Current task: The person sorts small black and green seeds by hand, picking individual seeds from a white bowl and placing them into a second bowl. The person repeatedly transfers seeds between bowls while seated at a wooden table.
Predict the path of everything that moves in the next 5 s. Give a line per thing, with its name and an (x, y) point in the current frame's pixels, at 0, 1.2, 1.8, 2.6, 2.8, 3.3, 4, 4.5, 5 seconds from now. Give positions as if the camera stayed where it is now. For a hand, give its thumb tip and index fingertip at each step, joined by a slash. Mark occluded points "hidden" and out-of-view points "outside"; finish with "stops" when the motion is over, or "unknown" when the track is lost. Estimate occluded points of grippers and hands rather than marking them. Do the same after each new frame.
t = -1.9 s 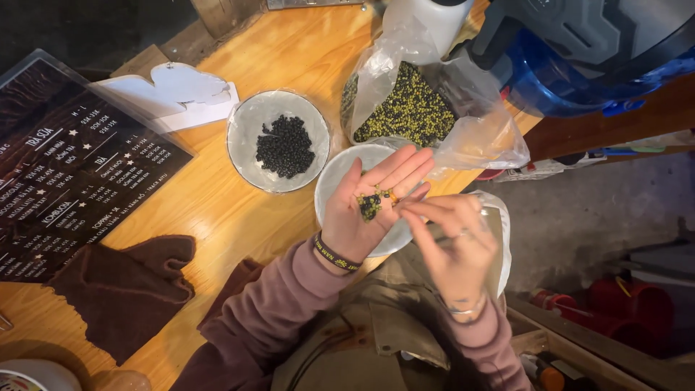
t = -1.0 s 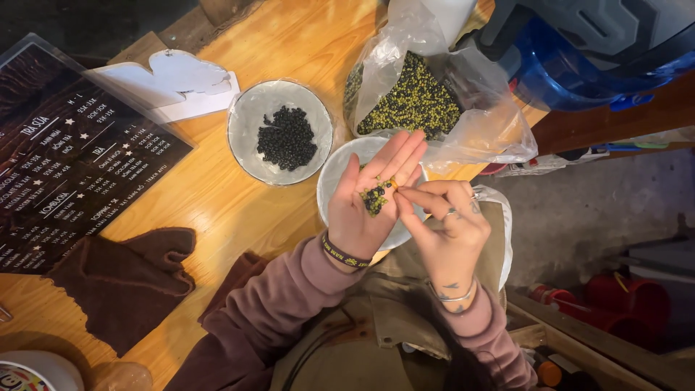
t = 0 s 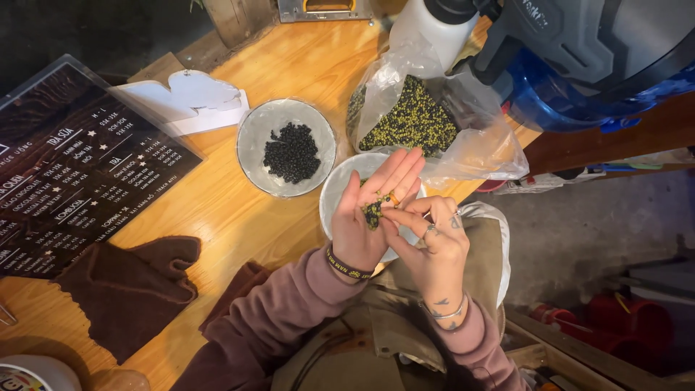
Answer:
handful of black and green seeds: (372, 213) (361, 206) (365, 205) (360, 201) (349, 195) (359, 206) (358, 205) (350, 202) (373, 217)
left hand: (354, 170)/(404, 151) (337, 165)/(383, 137) (339, 170)/(385, 140) (334, 165)/(378, 135) (322, 159)/(368, 127) (328, 170)/(376, 137) (327, 172)/(372, 137) (320, 165)/(368, 131) (345, 180)/(393, 147)
right hand: (387, 216)/(384, 210) (365, 225)/(370, 219) (370, 221)/(371, 214) (387, 222)/(388, 216) (409, 217)/(410, 210) (365, 225)/(370, 210) (367, 221)/(363, 216) (412, 216)/(411, 205) (395, 210)/(394, 209)

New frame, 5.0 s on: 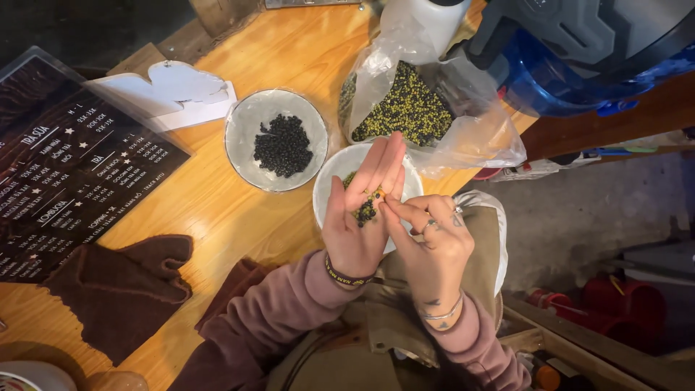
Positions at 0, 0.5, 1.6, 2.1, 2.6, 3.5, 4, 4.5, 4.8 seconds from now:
handful of black and green seeds: (366, 211) (361, 205) (347, 198) (364, 207) (374, 213) (355, 200) (377, 218) stops
left hand: (336, 174)/(386, 137) (334, 168)/(383, 135) (318, 161)/(362, 124) (337, 168)/(388, 139) (354, 175)/(405, 149) (329, 161)/(378, 131) (355, 173)/(416, 157) (359, 176)/(416, 160) (358, 171)/(412, 154)
right hand: (389, 203)/(388, 202) (404, 204)/(402, 204) (395, 216)/(392, 211) (381, 213)/(379, 206) (396, 198)/(396, 202) (402, 209)/(403, 206) (390, 203)/(394, 189) (390, 203)/(394, 196) (394, 198)/(398, 191)

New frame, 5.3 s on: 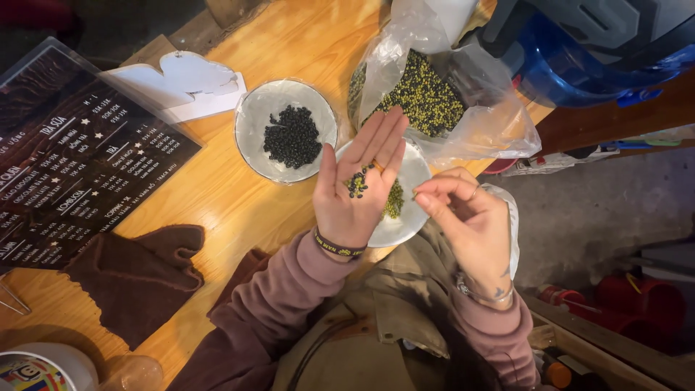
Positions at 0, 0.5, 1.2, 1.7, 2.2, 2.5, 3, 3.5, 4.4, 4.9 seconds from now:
handful of black and green seeds: (357, 184) (380, 206) (379, 204) (369, 191) (377, 200) (380, 199) (385, 206) (378, 205) (374, 200) (374, 206)
left hand: (328, 144)/(382, 112) (361, 158)/(419, 139) (356, 159)/(414, 137) (340, 149)/(397, 122) (350, 158)/(407, 131) (350, 158)/(415, 133) (355, 161)/(421, 141) (351, 161)/(416, 135) (340, 159)/(405, 131) (344, 162)/(407, 134)
right hand: (417, 196)/(417, 185) (387, 203)/(382, 189) (385, 198)/(386, 190) (397, 202)/(398, 189) (387, 194)/(388, 188) (414, 186)/(416, 177) (402, 191)/(397, 182) (393, 198)/(390, 194) (384, 202)/(383, 198) (385, 207)/(384, 199)

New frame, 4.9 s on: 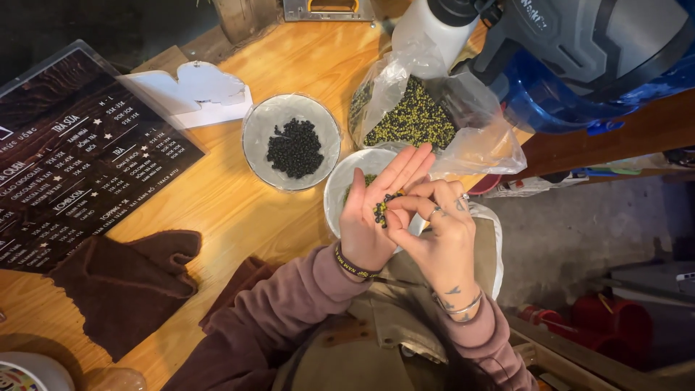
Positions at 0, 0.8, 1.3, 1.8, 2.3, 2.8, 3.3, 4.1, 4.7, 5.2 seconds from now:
handful of black and green seeds: (381, 212) (380, 211) (362, 194) (374, 204) (378, 208) (377, 205) (377, 204) (391, 218) stops
left hand: (355, 170)/(413, 147) (361, 170)/(416, 149) (337, 154)/(389, 129) (347, 159)/(404, 137) (357, 164)/(413, 144) (352, 160)/(408, 138) (349, 160)/(410, 138) (368, 172)/(427, 156) (362, 168)/(423, 148) (363, 169)/(421, 153)
right hand: (391, 213)/(392, 205) (392, 208)/(392, 205) (412, 206)/(414, 205) (387, 209)/(390, 198) (386, 212)/(385, 201) (392, 209)/(395, 201) (416, 201)/(417, 191) (410, 205)/(410, 197) (416, 198)/(416, 185) (409, 203)/(405, 196)

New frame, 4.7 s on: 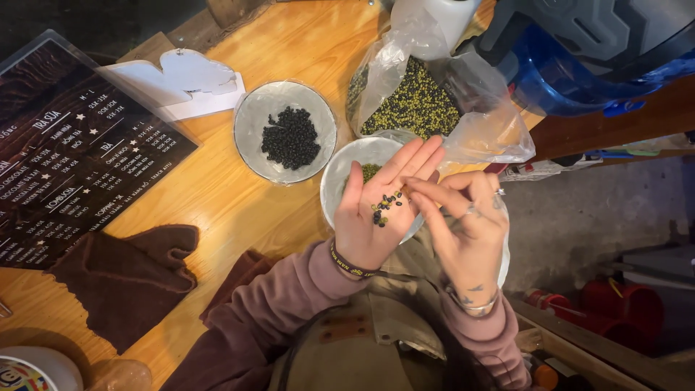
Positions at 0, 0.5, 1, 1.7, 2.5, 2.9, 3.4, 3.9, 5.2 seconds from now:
handful of black and green seeds: (383, 207) (385, 210) (381, 206) (369, 194) (378, 201) (379, 201) (379, 203) (375, 198) (383, 213)
left hand: (355, 162)/(422, 139) (357, 163)/(420, 143) (351, 161)/(415, 138) (339, 149)/(400, 124) (349, 158)/(411, 133) (351, 158)/(413, 134) (355, 158)/(416, 137) (347, 154)/(409, 130) (362, 161)/(423, 145)
right hand: (413, 194)/(412, 181) (406, 198)/(401, 191) (393, 217)/(391, 214) (406, 220)/(403, 214) (381, 214)/(380, 212) (382, 215)/(377, 211) (385, 213)/(376, 212) (397, 215)/(392, 211) (389, 208)/(387, 200)

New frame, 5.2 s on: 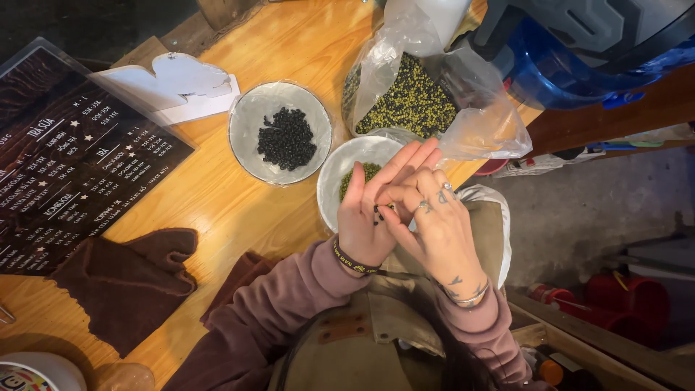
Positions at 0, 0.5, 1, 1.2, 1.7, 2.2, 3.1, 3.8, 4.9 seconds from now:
handful of black and green seeds: (379, 212) (364, 192) (372, 197) (377, 202) (382, 208) (380, 208) (317, 177) (309, 154) hidden
left hand: (357, 160)/(418, 142) (332, 149)/(393, 121) (340, 153)/(402, 127) (348, 159)/(411, 134) (356, 162)/(420, 143) (352, 162)/(416, 141) (274, 134)/(326, 91) (247, 111)/(298, 76) (286, 125)/(353, 103)
right hand: (385, 206)/(383, 199) (405, 196)/(402, 187) (391, 199)/(389, 189) (393, 201)/(389, 192) (392, 207)/(390, 196) (390, 201)/(389, 196) (400, 196)/(398, 189) (425, 139)/(419, 126) (417, 105)/(416, 96)

